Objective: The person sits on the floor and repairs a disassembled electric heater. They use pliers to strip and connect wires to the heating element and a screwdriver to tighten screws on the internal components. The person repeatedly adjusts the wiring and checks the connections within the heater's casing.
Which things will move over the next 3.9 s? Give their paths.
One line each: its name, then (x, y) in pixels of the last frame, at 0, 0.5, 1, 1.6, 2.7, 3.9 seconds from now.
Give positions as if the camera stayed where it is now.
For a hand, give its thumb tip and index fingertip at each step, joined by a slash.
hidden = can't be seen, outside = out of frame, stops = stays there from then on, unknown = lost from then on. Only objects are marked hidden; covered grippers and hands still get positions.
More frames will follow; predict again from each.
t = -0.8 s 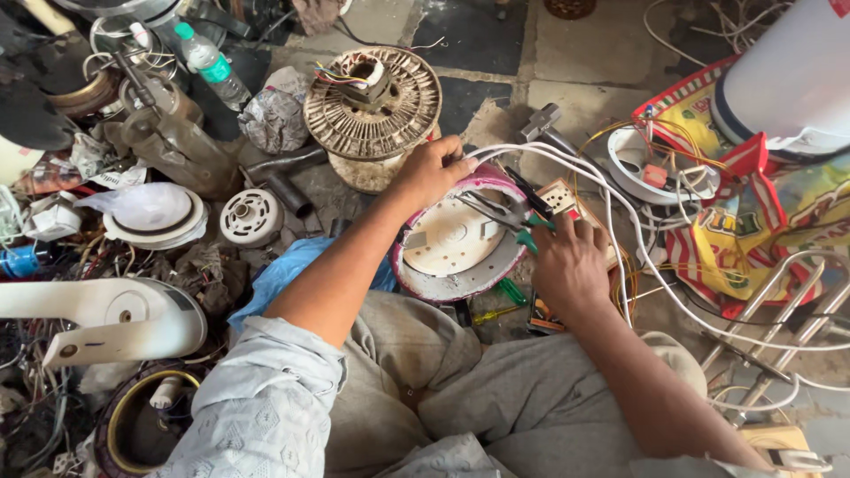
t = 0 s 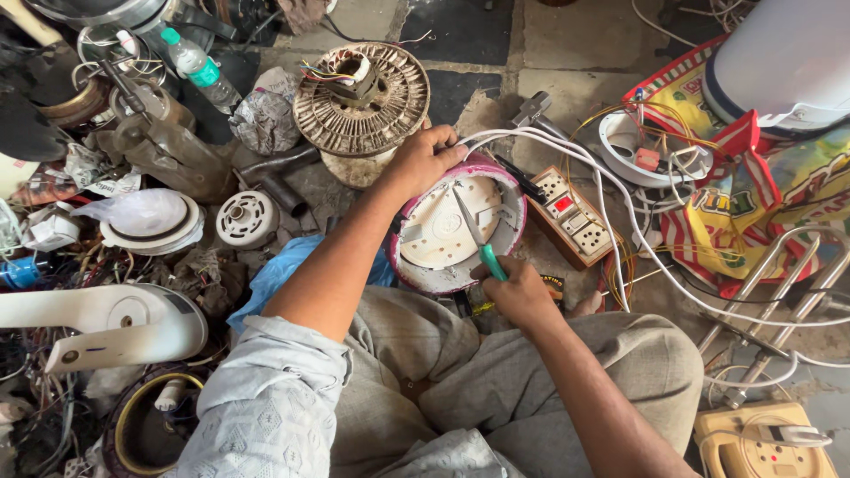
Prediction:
green-handled pliers: (482, 246) (478, 245) (476, 245) (480, 246) (500, 233) (486, 220)
right hand: (489, 286)/(479, 277) (487, 283)/(475, 277) (488, 285)/(475, 278) (489, 282)/(478, 275) (519, 268)/(519, 243) (513, 248)/(509, 234)

